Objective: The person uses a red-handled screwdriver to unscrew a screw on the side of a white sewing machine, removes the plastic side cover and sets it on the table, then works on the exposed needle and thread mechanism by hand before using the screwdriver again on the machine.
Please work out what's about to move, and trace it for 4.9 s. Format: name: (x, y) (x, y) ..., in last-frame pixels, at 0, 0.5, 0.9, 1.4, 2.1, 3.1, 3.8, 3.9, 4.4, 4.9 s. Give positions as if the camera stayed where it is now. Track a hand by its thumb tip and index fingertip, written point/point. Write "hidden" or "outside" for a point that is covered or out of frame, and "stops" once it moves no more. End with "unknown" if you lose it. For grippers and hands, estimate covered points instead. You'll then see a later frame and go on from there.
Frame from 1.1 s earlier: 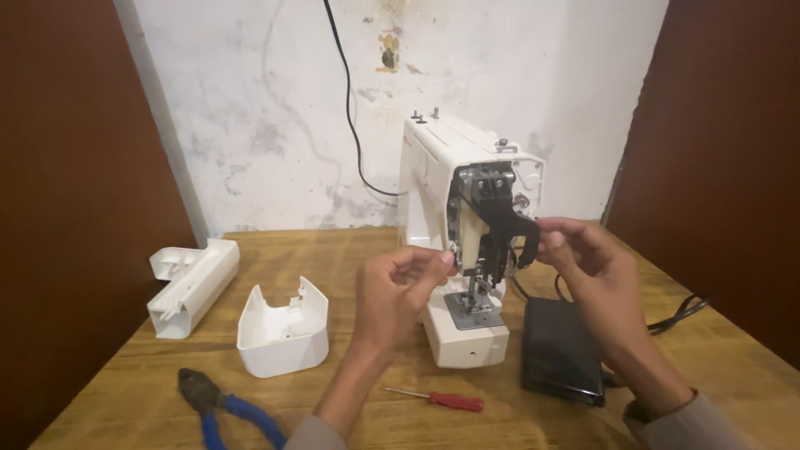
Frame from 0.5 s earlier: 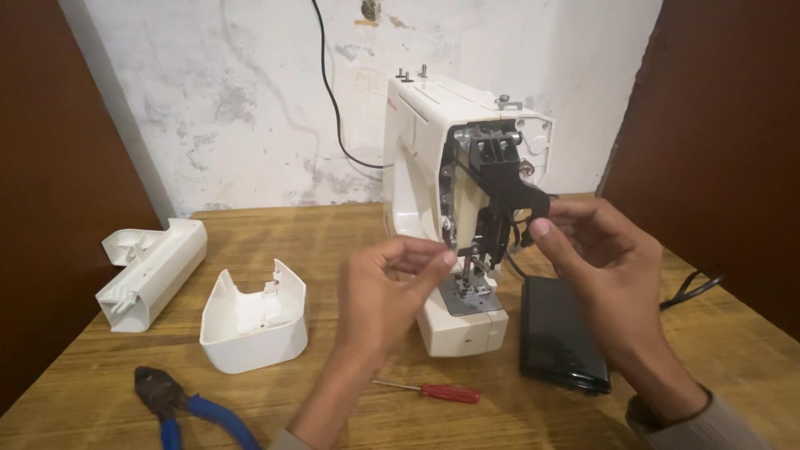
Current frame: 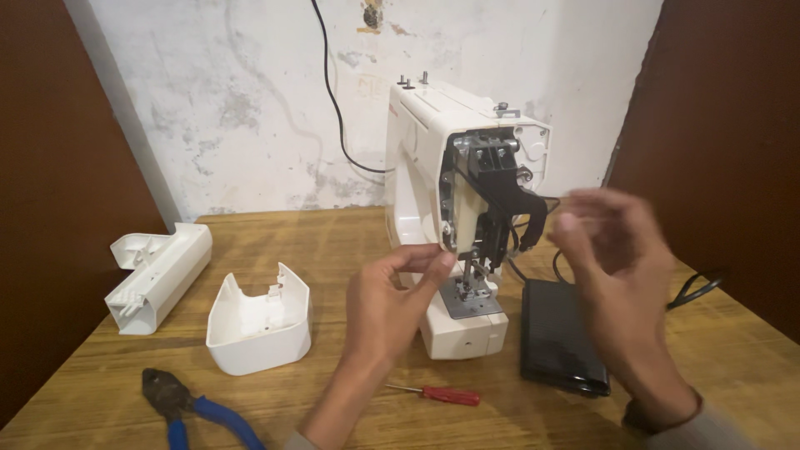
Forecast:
red-handled screwdriver: (430, 392) (422, 395) (440, 381) (463, 340) (486, 298) (503, 286) (504, 290) (501, 289) (490, 292) (472, 281)
left hand: (449, 259)/(442, 254) (436, 261)/(441, 265) (432, 254)/(439, 251) (438, 251)/(435, 249) (449, 267)/(443, 258) (452, 281)/(438, 256) (460, 281)/(442, 259) (456, 280)/(441, 260) (439, 272)/(431, 258) (431, 253)/(406, 236)
right hand: (557, 229)/(566, 215) (458, 418)/(435, 395) (468, 379)/(453, 365) (466, 343)/(441, 344) (500, 293)/(470, 296) (511, 272)/(468, 276) (513, 276)/(470, 285) (512, 275)/(469, 281) (497, 273)/(454, 274) (480, 287)/(447, 275)

